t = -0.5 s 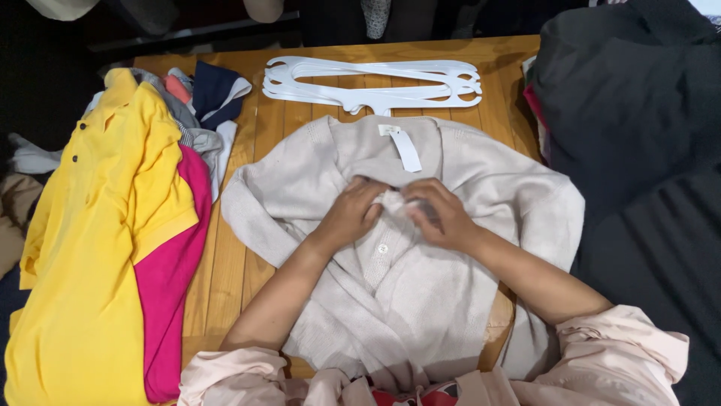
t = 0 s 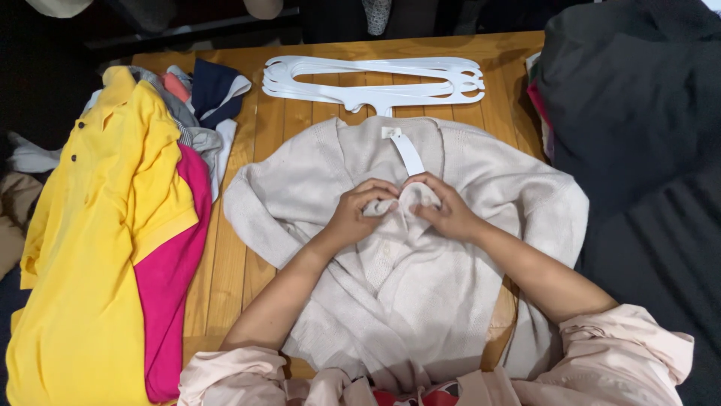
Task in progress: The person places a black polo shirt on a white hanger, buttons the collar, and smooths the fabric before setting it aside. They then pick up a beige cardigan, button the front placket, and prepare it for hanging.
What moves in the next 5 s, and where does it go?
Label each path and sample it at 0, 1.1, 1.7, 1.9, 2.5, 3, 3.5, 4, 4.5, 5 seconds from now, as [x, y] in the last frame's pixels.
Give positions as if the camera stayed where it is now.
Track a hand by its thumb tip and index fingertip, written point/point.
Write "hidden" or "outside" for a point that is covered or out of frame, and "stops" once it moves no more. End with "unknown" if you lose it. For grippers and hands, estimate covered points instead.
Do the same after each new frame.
left hand: [398, 207]/[399, 200] [385, 210]/[386, 200] [394, 219]/[396, 203] [391, 215]/[393, 199] [358, 218]/[370, 190] [379, 230]/[389, 226] [384, 222]/[394, 217] [392, 223]/[406, 213] [366, 199]/[375, 187] [351, 171]/[358, 151]
right hand: [409, 206]/[405, 184] [404, 207]/[400, 189] [399, 214]/[402, 203] [401, 205]/[405, 198] [436, 173]/[438, 142] [397, 235]/[386, 208] [403, 223]/[391, 218] [404, 223]/[401, 216] [424, 190]/[421, 186] [454, 152]/[455, 133]

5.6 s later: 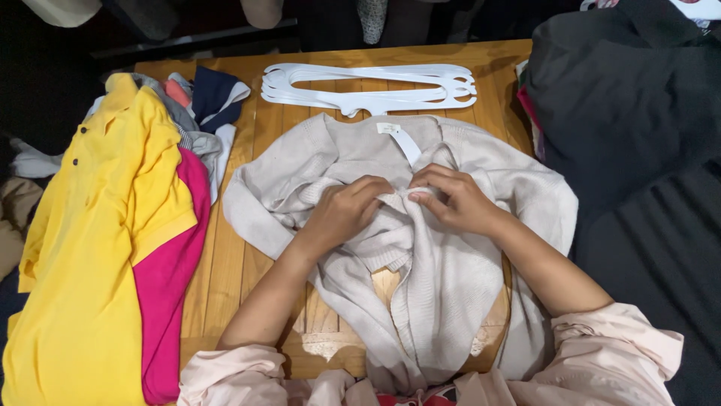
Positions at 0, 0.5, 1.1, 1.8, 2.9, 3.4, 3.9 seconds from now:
left hand: [380, 197]/[391, 193] [394, 211]/[401, 195] [380, 206]/[391, 198] [328, 191]/[330, 165] [393, 226]/[409, 218] [399, 229]/[415, 207] [409, 240]/[416, 227]
right hand: [412, 197]/[405, 190] [408, 209]/[399, 196] [421, 194]/[415, 189] [470, 173]/[469, 167] [421, 229]/[412, 220] [418, 229]/[416, 222] [420, 232]/[417, 224]

